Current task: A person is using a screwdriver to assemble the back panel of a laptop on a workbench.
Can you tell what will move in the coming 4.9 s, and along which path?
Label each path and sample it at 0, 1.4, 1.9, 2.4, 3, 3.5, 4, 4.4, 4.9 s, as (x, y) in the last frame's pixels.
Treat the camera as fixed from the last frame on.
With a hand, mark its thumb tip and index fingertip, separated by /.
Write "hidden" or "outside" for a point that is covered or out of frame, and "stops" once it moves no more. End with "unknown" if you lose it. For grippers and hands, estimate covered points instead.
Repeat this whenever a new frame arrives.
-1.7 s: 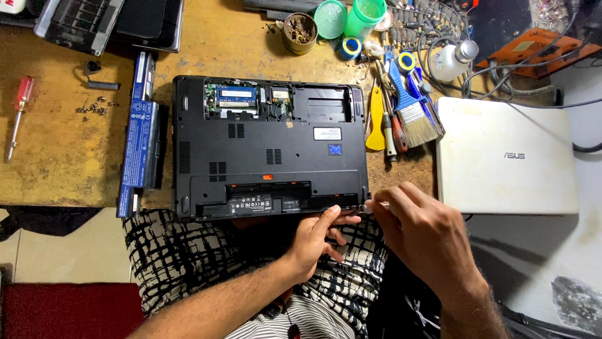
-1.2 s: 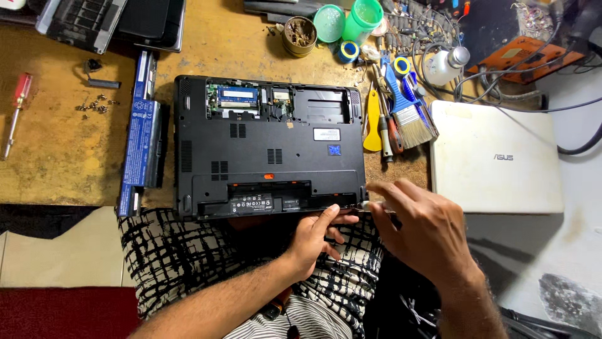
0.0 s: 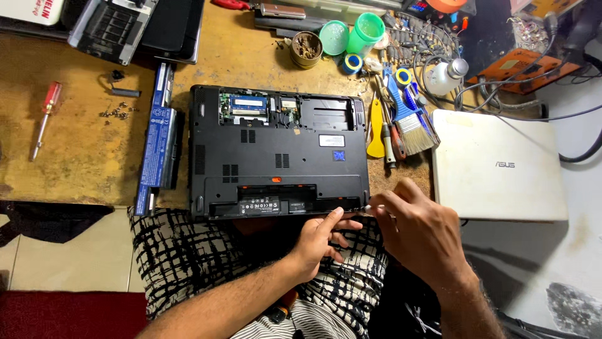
grey and black precision screwdriver: (376, 209) (341, 155) (338, 156) (226, 177) (210, 186) (178, 197) (169, 203) hidden hidden
left hand: (340, 210)/(356, 217) (101, 134)/(97, 125) (106, 135)/(112, 144) (173, 207)/(182, 199) (176, 209)/(182, 203) (184, 214)/(189, 205) (175, 215)/(178, 194) (197, 203)/(190, 188) (113, 156)/(120, 147)
right hand: (370, 210)/(373, 201) (344, 162)/(348, 155) (346, 161)/(353, 153) (229, 182)/(250, 160) (214, 192)/(229, 175) (180, 200)/(176, 190) (159, 218)/(173, 202) (177, 198)/(162, 191) (173, 209)/(155, 198)

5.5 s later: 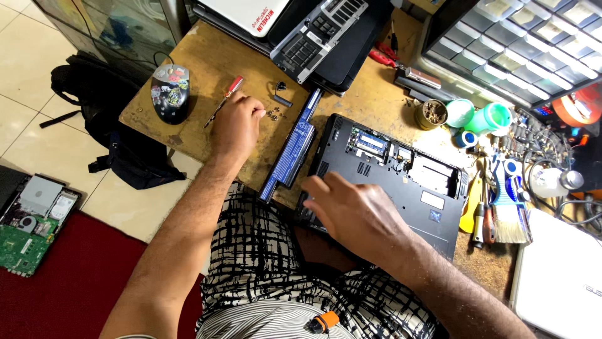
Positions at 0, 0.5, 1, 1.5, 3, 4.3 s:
grey and black precision screwdriver: hidden hidden (318, 205) (330, 191) (307, 212) hidden
left hand: (263, 112)/(261, 113) (274, 158)/(270, 163) (284, 226)/(291, 220) (293, 220)/(291, 217) (288, 222)/(299, 211) (315, 214)/(296, 218)
right hand: (314, 205)/(304, 187) (316, 207)/(302, 191) (314, 201)/(304, 183) (312, 202)/(317, 177) (304, 212)/(305, 212) (314, 210)/(307, 209)

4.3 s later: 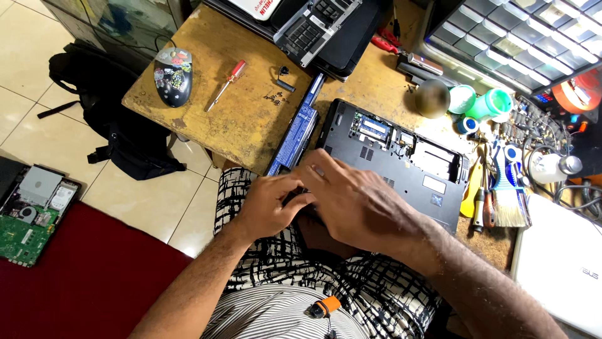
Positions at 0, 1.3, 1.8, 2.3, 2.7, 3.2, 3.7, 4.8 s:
grey and black precision screwdriver: hidden hidden (304, 195) hidden hidden hidden (357, 165) (457, 230)
left hand: (320, 193)/(301, 197) (294, 215)/(297, 205) (307, 239)/(294, 202) (311, 240)/(295, 201) (314, 238)/(294, 201) (313, 234)/(301, 204) (266, 133)/(267, 131) (271, 106)/(266, 98)
right hand: (319, 187)/(313, 187) (316, 190)/(304, 185) (314, 190)/(305, 179) (313, 192)/(304, 181) (323, 188)/(312, 187) (318, 190)/(309, 186) (357, 178)/(358, 162) (472, 237)/(478, 233)

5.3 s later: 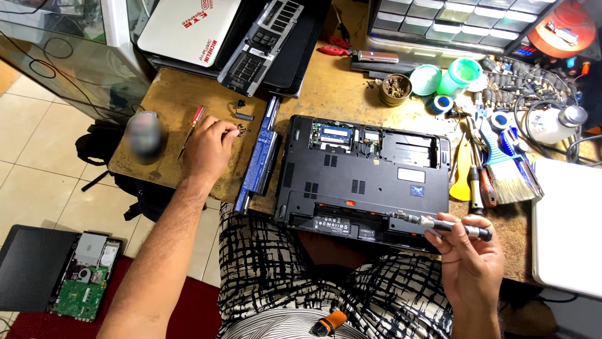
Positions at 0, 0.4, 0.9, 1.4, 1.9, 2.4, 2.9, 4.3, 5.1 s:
grey and black precision screwdriver: (442, 224) (455, 228) (496, 239) (531, 255) (506, 235) (495, 239) hidden (485, 238) (424, 191)
tiny screw: hidden hidden (426, 228) (457, 237) hidden hidden hidden hidden hidden
left hand: (235, 134)/(234, 131) (236, 128)/(237, 130) (424, 233)/(420, 221) (455, 242)/(455, 231) (443, 240)/(470, 225) (472, 246)/(476, 228) (469, 247)/(473, 229) (457, 228)/(477, 210) (233, 127)/(233, 120)
right hand: (458, 228)/(463, 222) (475, 227)/(490, 217) (511, 243)/(544, 234) (542, 259)/(576, 255) (499, 235)/(508, 223) (471, 237)/(501, 235) (485, 234)/(488, 229) (483, 240)/(480, 208) (426, 193)/(449, 183)

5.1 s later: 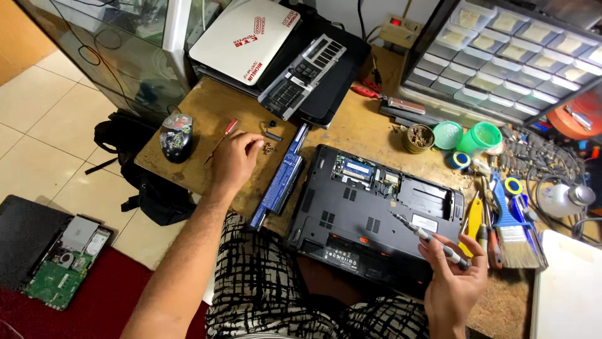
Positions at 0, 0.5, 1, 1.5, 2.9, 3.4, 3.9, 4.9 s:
grey and black precision screwdriver: (433, 241) (430, 245) (430, 246) (469, 275) (506, 312) (501, 310) (502, 308) (492, 305)
left hand: (259, 143)/(260, 137) (261, 152)/(267, 142) (263, 150)/(263, 153) (375, 237)/(375, 232) (446, 304)/(456, 299) (477, 316)/(482, 300) (471, 312)/(477, 300) (477, 311)/(477, 301)
right hand: (436, 243)/(459, 237) (433, 248)/(459, 243) (431, 249)/(459, 243) (481, 283)/(509, 275) (502, 315)/(509, 308) (470, 301)/(516, 315) (494, 309)/(493, 292) (489, 304)/(489, 283)

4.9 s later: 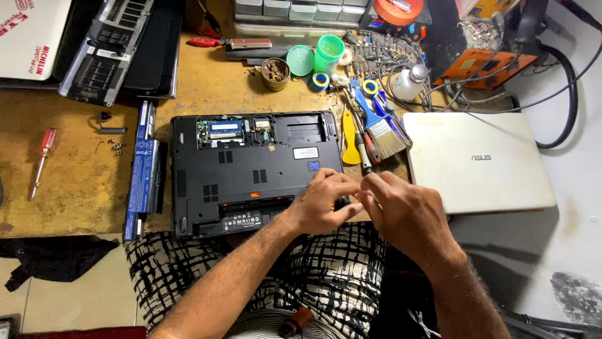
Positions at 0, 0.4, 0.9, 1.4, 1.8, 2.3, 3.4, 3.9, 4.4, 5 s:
grey and black precision screwdriver: (369, 198) (367, 198) (369, 201) (327, 172) (308, 175) (358, 153) (324, 159) (297, 163) (306, 161) (322, 163)
left hand: (365, 209)/(365, 199) (361, 218)/(366, 188) (363, 217)/(372, 181) (244, 216)/(236, 181) (219, 218)/(229, 194) (215, 221)/(223, 198) (205, 213)/(206, 192) (109, 144)/(112, 135) (94, 138)/(94, 140) (268, 170)/(271, 168)
right hand: (368, 199)/(363, 181) (363, 201)/(357, 183) (369, 204)/(365, 188) (336, 180)/(341, 167) (320, 180)/(322, 172) (352, 179)/(356, 173) (329, 169)/(331, 157) (304, 174)/(303, 159) (306, 170)/(306, 154) (333, 158)/(339, 151)

